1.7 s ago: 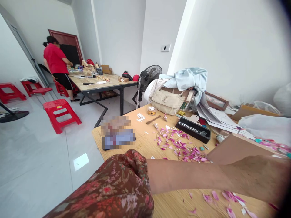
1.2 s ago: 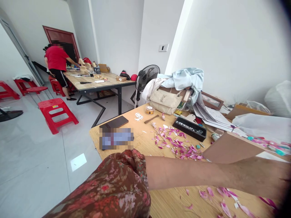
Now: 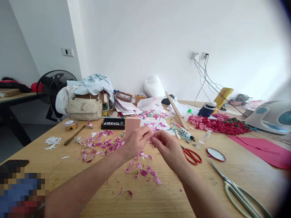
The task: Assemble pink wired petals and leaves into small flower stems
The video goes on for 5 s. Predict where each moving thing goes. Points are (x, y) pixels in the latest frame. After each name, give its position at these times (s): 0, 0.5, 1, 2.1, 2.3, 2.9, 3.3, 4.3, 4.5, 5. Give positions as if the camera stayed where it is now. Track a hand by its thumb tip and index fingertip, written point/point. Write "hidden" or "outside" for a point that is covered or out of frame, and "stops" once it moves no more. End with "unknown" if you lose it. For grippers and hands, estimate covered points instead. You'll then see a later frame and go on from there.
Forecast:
red-handled scissors: (191, 155) (191, 155) (190, 153) (179, 161) (176, 167) (182, 178) stops
pink wired petal: (151, 137) (155, 139) (160, 144) (157, 130) (159, 132) (165, 147) (166, 150) (168, 148) (168, 148) (169, 150)
left hand: (153, 133)/(150, 141) (152, 128)/(155, 137) (160, 140)/(157, 145) (157, 131)/(154, 131) (160, 133)/(157, 134) (169, 150)/(166, 148) (171, 153)/(167, 151) (169, 151)/(166, 150) (170, 150)/(167, 150) (174, 152)/(167, 153)
right hand: (151, 138)/(152, 142) (157, 138)/(157, 143) (189, 155)/(187, 156) (169, 153)/(169, 159) (167, 155)/(166, 164) (172, 167)/(173, 181) (174, 170)/(174, 183) (173, 169)/(170, 179) (172, 171)/(170, 179) (174, 170)/(173, 183)

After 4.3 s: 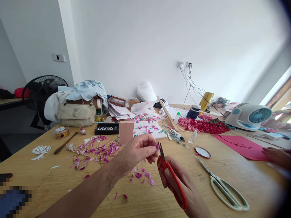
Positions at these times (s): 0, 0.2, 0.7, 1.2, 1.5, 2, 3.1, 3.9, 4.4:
red-handled scissors: (169, 173) (169, 172) (170, 174) (173, 178) (175, 181) (175, 179) (176, 155) (177, 145) (161, 166)
pink wired petal: (157, 147) (158, 147) (159, 149) (158, 149) (159, 153) (159, 155) (157, 156) (158, 142) (149, 137)
left hand: (159, 149)/(156, 149) (160, 148)/(157, 149) (162, 150)/(157, 151) (160, 150)/(157, 149) (162, 155)/(159, 148) (161, 158)/(158, 158) (159, 157)/(159, 157) (157, 139)/(156, 143) (150, 132)/(148, 138)
right hand: (162, 166)/(161, 175) (162, 167)/(161, 176) (164, 166)/(163, 179) (168, 171)/(169, 186) (170, 173)/(171, 189) (169, 174)/(169, 187) (162, 159)/(163, 153) (161, 142)/(166, 144) (155, 159)/(152, 165)

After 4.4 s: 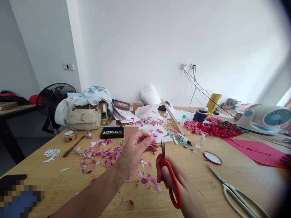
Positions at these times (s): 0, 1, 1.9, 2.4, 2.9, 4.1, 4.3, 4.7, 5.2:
red-handled scissors: (167, 171) (161, 169) (165, 172) (166, 174) (166, 174) (165, 174) (164, 172) (166, 171) (165, 174)
pink wired petal: (154, 141) (155, 144) (155, 145) (157, 148) stops
left hand: (155, 136)/(153, 142) (156, 138)/(155, 144) (157, 139)/(156, 145) (162, 143)/(159, 149) (161, 144)/(159, 149) stops
right hand: (161, 164)/(157, 170) (155, 160)/(155, 173) (159, 163)/(159, 179) (159, 164)/(160, 179) (159, 166)/(163, 180) (161, 165)/(152, 173) (160, 164)/(153, 175) stops

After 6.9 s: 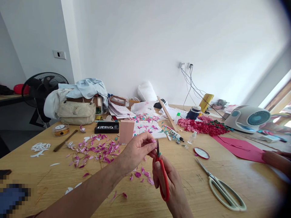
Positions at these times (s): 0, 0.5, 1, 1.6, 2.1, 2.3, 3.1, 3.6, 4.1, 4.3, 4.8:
red-handled scissors: (161, 168) (162, 172) (164, 173) (164, 176) (165, 174) (166, 173) (165, 172) (171, 153) (181, 158) stops
pink wired petal: (155, 147) (156, 149) (156, 150) (156, 151) (157, 152) (157, 153) (157, 153) (154, 142) (155, 141) (159, 142) (161, 142)
left hand: (159, 143)/(154, 146) (160, 146)/(155, 148) (162, 149)/(157, 151) (161, 151)/(157, 152) (163, 153)/(157, 154) (161, 151)/(157, 153) (163, 151)/(158, 153) (156, 139)/(154, 145) (158, 140)/(155, 142) (160, 140)/(159, 144) (155, 133)/(156, 133)
right hand: (154, 160)/(154, 174) (157, 162)/(155, 175) (158, 164)/(156, 175) (158, 168)/(156, 179) (158, 166)/(160, 179) (160, 165)/(160, 179) (159, 164)/(159, 176) (166, 152)/(164, 153) (181, 158)/(184, 162) (179, 154)/(181, 159) (161, 141)/(164, 147)

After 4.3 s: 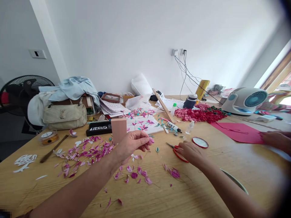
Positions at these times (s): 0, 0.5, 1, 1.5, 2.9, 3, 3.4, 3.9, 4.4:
pink wired petal: (151, 140) (154, 139) (148, 135) (145, 135) (142, 134) (143, 136) (144, 138) (154, 147) (173, 163)
left hand: (152, 139)/(152, 142) (146, 131)/(147, 130) (149, 136)/(149, 140) (146, 136)/(147, 140) (143, 135)/(144, 137) (144, 135)/(144, 137) (145, 137)/(143, 142) (155, 144)/(153, 149) (161, 149)/(161, 154)
right hand: (177, 147)/(179, 152) (154, 139)/(157, 145) (149, 134)/(150, 137) (146, 136)/(145, 136) (142, 137)/(144, 140) (140, 137)/(144, 141) (142, 142)/(145, 144) (154, 150)/(157, 150) (173, 165)/(178, 168)

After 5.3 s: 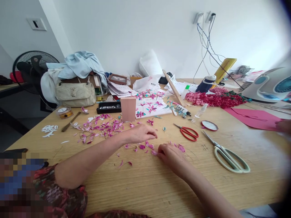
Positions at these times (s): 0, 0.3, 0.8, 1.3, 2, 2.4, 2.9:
light pink wired petal: (154, 153) (155, 150) (164, 142) (165, 136) (165, 133) (166, 133) (163, 130)
left hand: (154, 137)/(157, 140) (155, 136)/(157, 138) (165, 142)/(163, 143) (163, 125)/(161, 137) (165, 123)/(162, 133) (167, 127)/(165, 136) (165, 126)/(163, 133)
right hand: (158, 152)/(159, 156) (163, 152)/(162, 156) (164, 143)/(166, 151) (165, 137)/(167, 145) (166, 135)/(170, 144) (168, 134)/(168, 143) (171, 134)/(168, 142)

